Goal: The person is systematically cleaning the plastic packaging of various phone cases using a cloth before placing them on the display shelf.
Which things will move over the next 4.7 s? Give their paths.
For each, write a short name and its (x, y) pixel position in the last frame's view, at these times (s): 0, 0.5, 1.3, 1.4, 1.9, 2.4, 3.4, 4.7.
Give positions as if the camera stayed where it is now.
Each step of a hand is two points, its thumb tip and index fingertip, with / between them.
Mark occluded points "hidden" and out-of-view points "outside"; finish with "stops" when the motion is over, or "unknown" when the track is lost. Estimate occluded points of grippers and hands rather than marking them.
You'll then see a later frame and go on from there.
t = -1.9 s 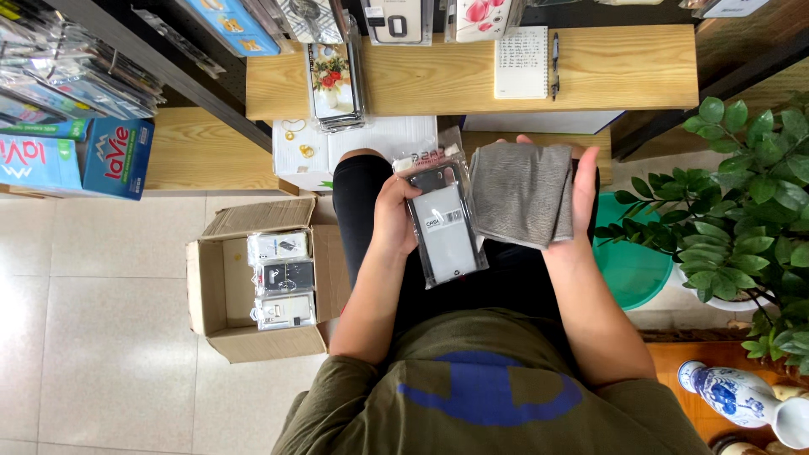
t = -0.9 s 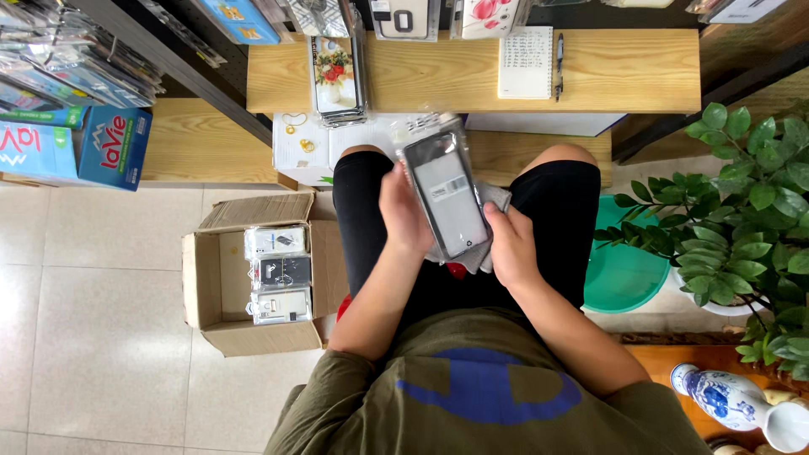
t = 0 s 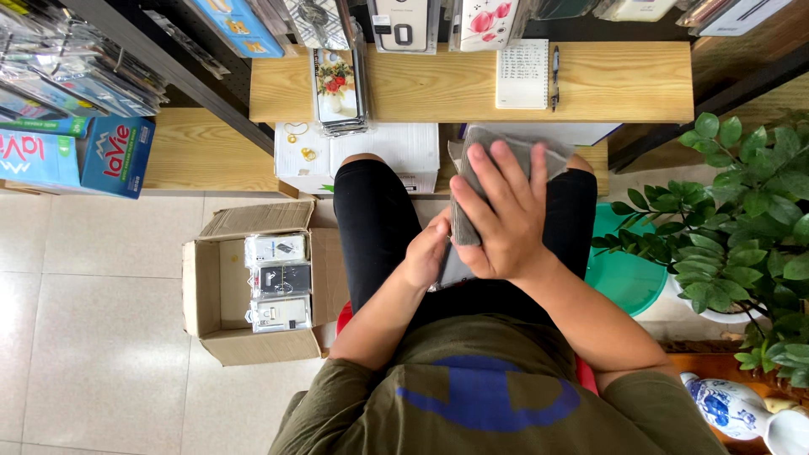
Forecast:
grey cleaning cloth: (503, 174) (467, 202) (481, 255) (518, 211) (466, 182) (475, 240) (433, 234) (499, 221)
packaged phone case with black rose design: (460, 234) (461, 190) (428, 183) (427, 183) (440, 189) (423, 178) (423, 170) (423, 171)
left hand: (449, 227)/(476, 201) (430, 207)/(470, 189) (405, 173)/(427, 140) (404, 175)/(419, 137) (419, 187)/(430, 145) (403, 175)/(404, 128) (414, 170)/(411, 133) (411, 184)/(419, 131)
right hand: (452, 238)/(451, 176) (434, 263)/(415, 217) (480, 269)/(469, 239) (527, 216)/(536, 185) (462, 199)/(463, 170) (473, 250)/(469, 228) (430, 242)/(415, 228) (508, 206)/(505, 187)

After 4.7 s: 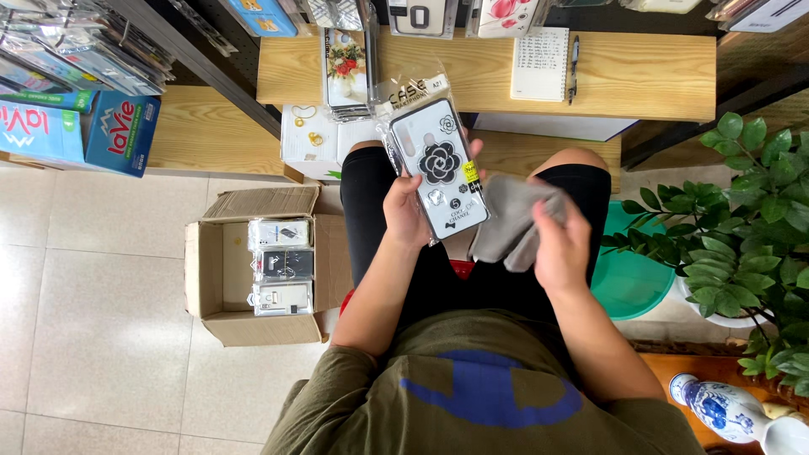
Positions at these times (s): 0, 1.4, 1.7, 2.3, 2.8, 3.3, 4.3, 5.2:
grey cleaning cloth: (512, 220) (488, 242) (533, 187) (525, 179) (522, 184) (518, 182) (476, 161) (502, 156)
packaged phone case with black rose design: (437, 166) (441, 150) (448, 129) (452, 78) stops
left hand: (424, 178)/(435, 124) (435, 146)/(436, 121) (436, 120)/(438, 114) (444, 71)/(429, 64) (457, 81)/(441, 65) (467, 101)/(459, 79) (468, 142)/(452, 138) (326, 107)/(318, 114)
right hand: (522, 204)/(520, 185) (501, 267)/(471, 236) (565, 155)/(545, 149) (558, 148)/(532, 147) (552, 152)/(534, 150) (552, 150)/(535, 150) (490, 157)/(486, 157) (526, 137)/(517, 143)

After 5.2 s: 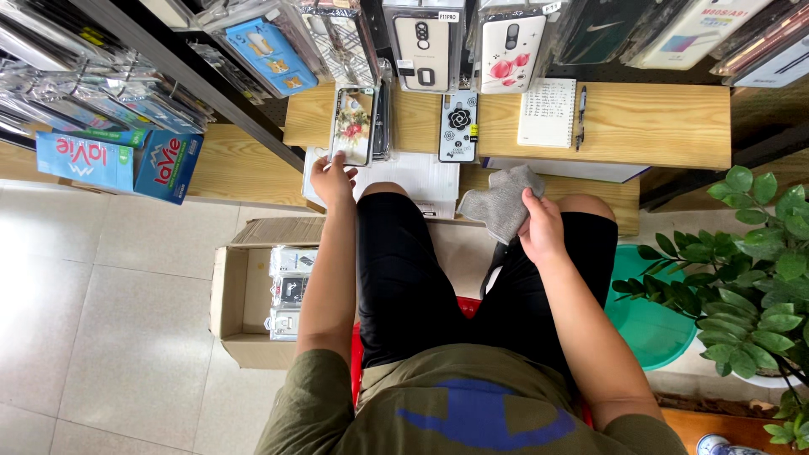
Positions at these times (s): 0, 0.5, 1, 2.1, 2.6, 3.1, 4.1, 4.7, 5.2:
grey cleaning cloth: (503, 202) (501, 203) (520, 192) (519, 221) (478, 202) (462, 246) (459, 202) (455, 234) (447, 240)
packaged Hoa cuc phone case with red flower bouquet design: (353, 125) (397, 161) (476, 183) (476, 221) (477, 227) (464, 216) (468, 224) (464, 214) (449, 208)
left hand: (341, 152)/(333, 158) (377, 202)/(372, 198) (483, 243)/(485, 205) (452, 230)/(480, 216) (449, 240)/(484, 236) (427, 228)/(491, 217) (448, 231)/(470, 208) (416, 217)/(464, 213) (387, 217)/(447, 217)
right hand: (527, 185)/(518, 191) (522, 187)/(514, 192) (509, 192)/(507, 211) (500, 223)/(512, 225) (443, 254)/(455, 215) (436, 292)/(434, 257) (439, 239)/(443, 208) (445, 261)/(438, 237) (424, 280)/(417, 250)

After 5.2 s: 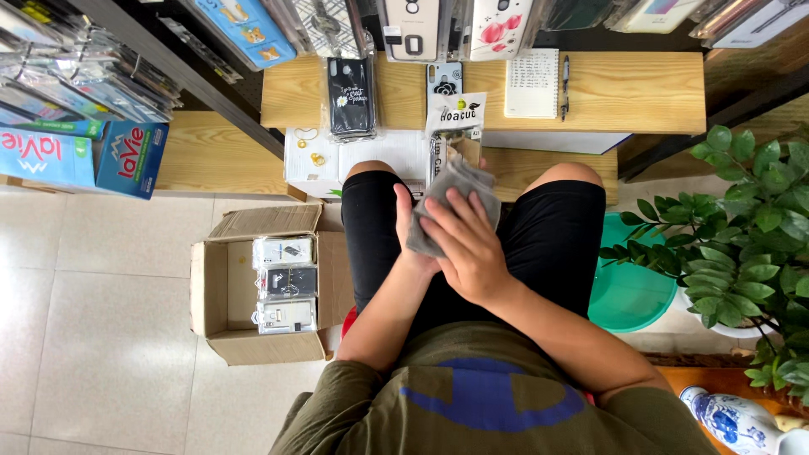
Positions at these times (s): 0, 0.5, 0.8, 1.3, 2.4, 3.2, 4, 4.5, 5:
grey cleaning cloth: (453, 205) (470, 247) (535, 198) (483, 173) (517, 204) (518, 175) (494, 214) (485, 200) (499, 197)
packaged Hoa cuc phone case with red flower bouquet design: (450, 174) (436, 173) (456, 190) (469, 195) (449, 182) (466, 199) (446, 178) (415, 161) (421, 181)
left hand: (387, 188)/(451, 182) (414, 184)/(444, 145) (441, 209)/(451, 154) (462, 237)/(468, 215) (432, 187)/(439, 164) (467, 214)/(466, 197) (435, 182)/(445, 176) (423, 169)/(431, 169) (446, 190)/(425, 161)
right hand: (431, 247)/(422, 218) (480, 261)/(463, 235) (550, 203)/(558, 181) (459, 215)/(450, 184) (532, 190)/(533, 171) (518, 179)/(504, 149) (491, 203)/(490, 181) (483, 193)/(476, 168) (502, 182)/(499, 177)

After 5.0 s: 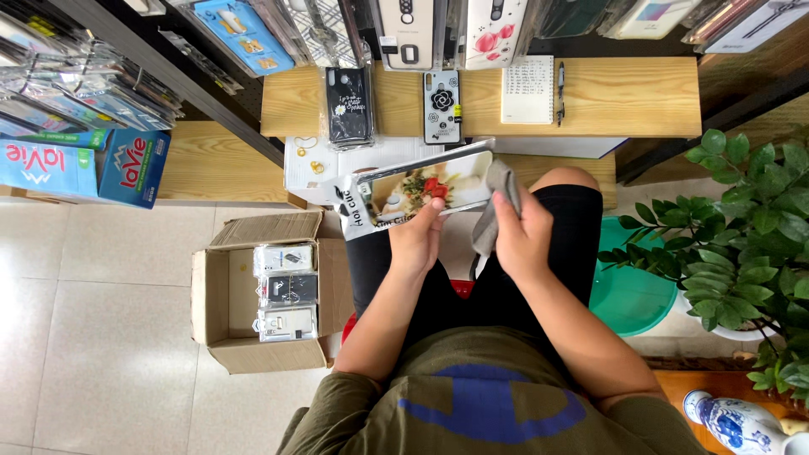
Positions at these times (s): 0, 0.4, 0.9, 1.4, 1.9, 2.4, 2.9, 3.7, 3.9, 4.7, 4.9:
grey cleaning cloth: (497, 205) (509, 186) (507, 206) (509, 216) (444, 232) (464, 210) (544, 160) (493, 154) (512, 178) (482, 162) (512, 177)
packaged Hoa cuc phone case with red flower bouquet design: (420, 190) (428, 194) (420, 185) (432, 190) (432, 177) (466, 185) (452, 188) (472, 207) (467, 197) (474, 220) (470, 224)
left hand: (445, 198)/(424, 170) (455, 202)/(432, 173) (438, 193)/(412, 168) (451, 198)/(426, 166) (432, 203)/(430, 174) (407, 205)/(455, 182) (423, 214)/(460, 167) (449, 223)/(456, 173) (440, 220)/(439, 164) (453, 235)/(452, 175) (458, 235)/(454, 176)
right hand: (500, 190)/(497, 185) (510, 178)/(505, 187) (510, 194)/(506, 191) (512, 192)/(507, 191) (445, 274)/(428, 243) (451, 263)/(424, 219) (561, 166)/(549, 158) (488, 181)/(478, 145) (521, 188)/(527, 154) (468, 204)/(453, 169) (521, 177)/(517, 150)

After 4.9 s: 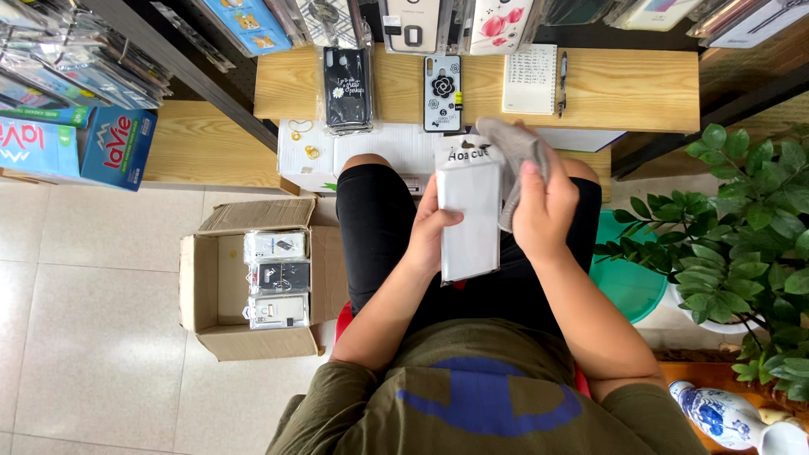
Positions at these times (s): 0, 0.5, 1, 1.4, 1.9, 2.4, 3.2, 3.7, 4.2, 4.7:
grey cleaning cloth: (516, 164) (463, 169) (526, 171) (477, 172) (539, 168) (499, 168) (532, 174) (443, 212) (466, 177) (457, 206)
packaged Hoa cuc phone case with red flower bouquet design: (469, 212) (463, 231) (470, 221) (466, 238) (465, 218) (477, 234) (458, 185) (447, 172) (466, 192) (461, 187)
left hand: (458, 224)/(454, 163) (461, 235)/(465, 179) (464, 231)/(465, 157) (459, 239)/(480, 213) (458, 231)/(449, 153) (471, 240)/(473, 168) (423, 177)/(454, 155) (394, 176)/(443, 163) (421, 192)/(462, 175) (410, 202)/(452, 178)
right hand: (525, 165)/(522, 137) (446, 210)/(432, 176) (531, 169)/(525, 162) (460, 221)/(444, 174) (547, 167)/(539, 161) (490, 175)/(489, 141) (549, 170)/(540, 155) (428, 260)/(414, 223) (451, 236)/(436, 189) (442, 246)/(425, 219)

